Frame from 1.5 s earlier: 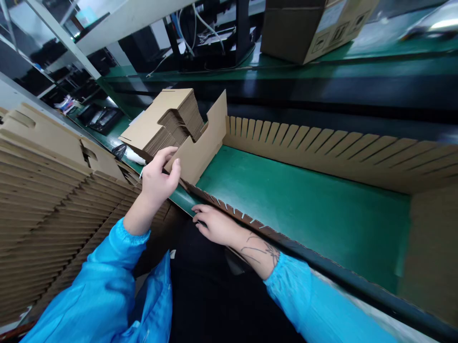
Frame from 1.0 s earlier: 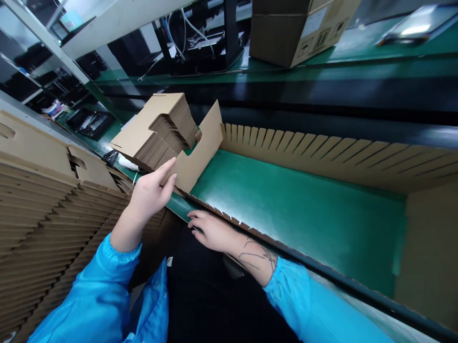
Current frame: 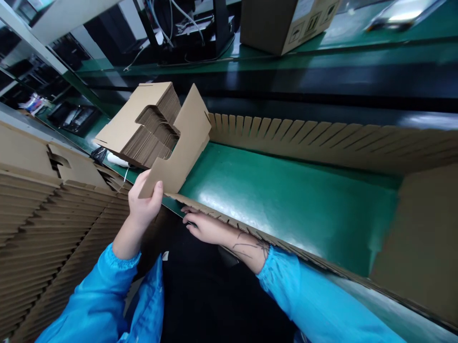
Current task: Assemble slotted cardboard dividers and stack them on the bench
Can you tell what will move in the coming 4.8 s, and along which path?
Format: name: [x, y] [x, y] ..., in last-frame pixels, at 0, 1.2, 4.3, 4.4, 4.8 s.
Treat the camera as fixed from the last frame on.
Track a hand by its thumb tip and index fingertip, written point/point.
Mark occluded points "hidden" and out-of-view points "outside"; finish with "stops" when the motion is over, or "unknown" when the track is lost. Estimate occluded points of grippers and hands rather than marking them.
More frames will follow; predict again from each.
slotted cardboard divider frame: [293, 192] [276, 195] stops
notched cardboard divider: [183, 150] [178, 153] [180, 159] stops
left hand: [159, 182]/[157, 171] [154, 176]/[153, 160] [220, 226]/[229, 222] [203, 218]/[211, 210] [132, 152]/[124, 140]
right hand: [188, 226]/[182, 225] [183, 244]/[185, 245] unknown

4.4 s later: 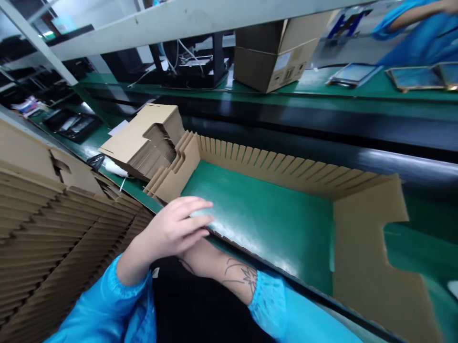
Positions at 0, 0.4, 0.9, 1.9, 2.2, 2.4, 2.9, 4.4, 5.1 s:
notched cardboard divider: [139, 133] [136, 131] [138, 124] [159, 149] [163, 151] [167, 157] [177, 165] [188, 179] [188, 179]
notched cardboard divider: hidden hidden hidden hidden hidden hidden [142, 138] hidden [181, 162]
left hand: [204, 228]/[212, 221] [138, 163]/[131, 150] [128, 156]/[131, 146] [124, 160]/[126, 160] [132, 160]/[133, 163] [141, 164]/[139, 170] [157, 184]/[150, 160] unknown
right hand: [177, 253]/[175, 258] [182, 263]/[182, 264] stops

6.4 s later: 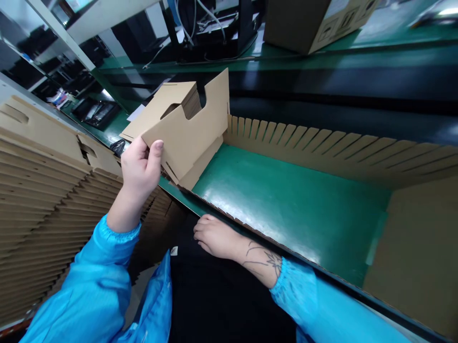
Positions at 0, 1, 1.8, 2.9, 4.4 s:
notched cardboard divider: [195, 133] [205, 140] [210, 154] [213, 158] [213, 158]
notched cardboard divider: [157, 108] [157, 108] [157, 108] [157, 108] [177, 130]
left hand: [160, 141]/[161, 140] [167, 151]/[162, 139] [185, 174]/[193, 162] [178, 159]/[183, 153] [130, 138]/[132, 165]

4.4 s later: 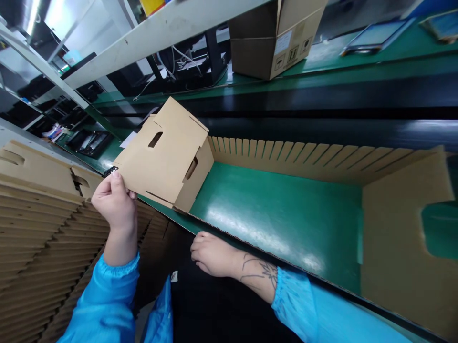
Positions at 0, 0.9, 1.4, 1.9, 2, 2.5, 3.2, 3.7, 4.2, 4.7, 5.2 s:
notched cardboard divider: [163, 157] [188, 169] [189, 171] [191, 174] [194, 174] [202, 178] [200, 177] [205, 183] stops
notched cardboard divider: hidden [145, 143] [145, 143] [145, 143] [145, 143] [145, 143] [145, 143] [144, 143] [150, 111] [178, 153] [181, 158]
left hand: [120, 169]/[123, 193] [158, 182]/[155, 170] [166, 190]/[162, 171] [172, 196]/[168, 177] [177, 201]/[176, 183] [182, 204]/[191, 202] [182, 187]/[188, 180] [142, 170]/[139, 161] [109, 173]/[119, 169] [140, 160]/[144, 180] [145, 165]/[149, 164]
right hand: [195, 265]/[197, 264] [195, 265]/[197, 264] [195, 264]/[196, 266] [196, 265]/[194, 266] [194, 260]/[187, 258] [194, 257]/[185, 252] [195, 257]/[188, 254] stops

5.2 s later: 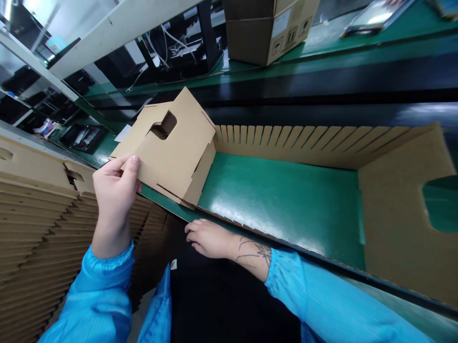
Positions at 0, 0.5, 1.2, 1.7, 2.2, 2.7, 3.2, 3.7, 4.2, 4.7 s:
slotted cardboard divider frame: [279, 187] [279, 187] [279, 187] [279, 187] [279, 187] [279, 187] [271, 189] stops
notched cardboard divider: [174, 148] [183, 151] [199, 161] [204, 167] [206, 166] [207, 166] [197, 174] stops
left hand: [137, 156]/[141, 156] [159, 165]/[148, 143] [183, 187]/[183, 171] [185, 192]/[195, 181] [191, 185]/[196, 182] [206, 162]/[210, 139] [190, 172]/[198, 148] [148, 164]/[138, 146] [126, 159]/[130, 157] [140, 164]/[136, 156]

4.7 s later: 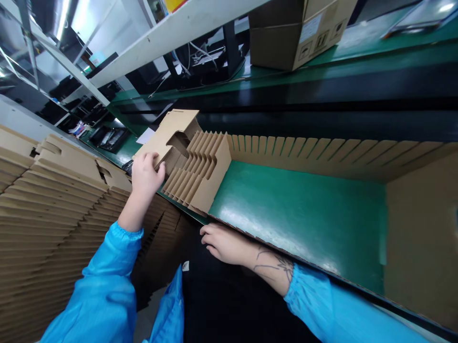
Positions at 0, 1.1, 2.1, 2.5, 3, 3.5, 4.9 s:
slotted cardboard divider frame: [293, 198] [293, 198] [293, 198] [293, 198] [293, 198] [293, 198] [275, 171]
notched cardboard divider: [165, 135] [155, 137] [202, 152] [209, 156] [212, 157] [224, 163] [267, 204]
left hand: [162, 163]/[159, 157] [131, 152]/[119, 146] [193, 178]/[193, 184] [201, 182]/[201, 184] [200, 183]/[198, 186] [201, 192]/[205, 175] [242, 296]/[244, 255]
right hand: [206, 247]/[202, 248] [207, 247]/[203, 248] [206, 247]/[202, 247] [206, 246]/[202, 247] [206, 247]/[202, 247] [206, 247]/[202, 247] [313, 238]/[309, 217]

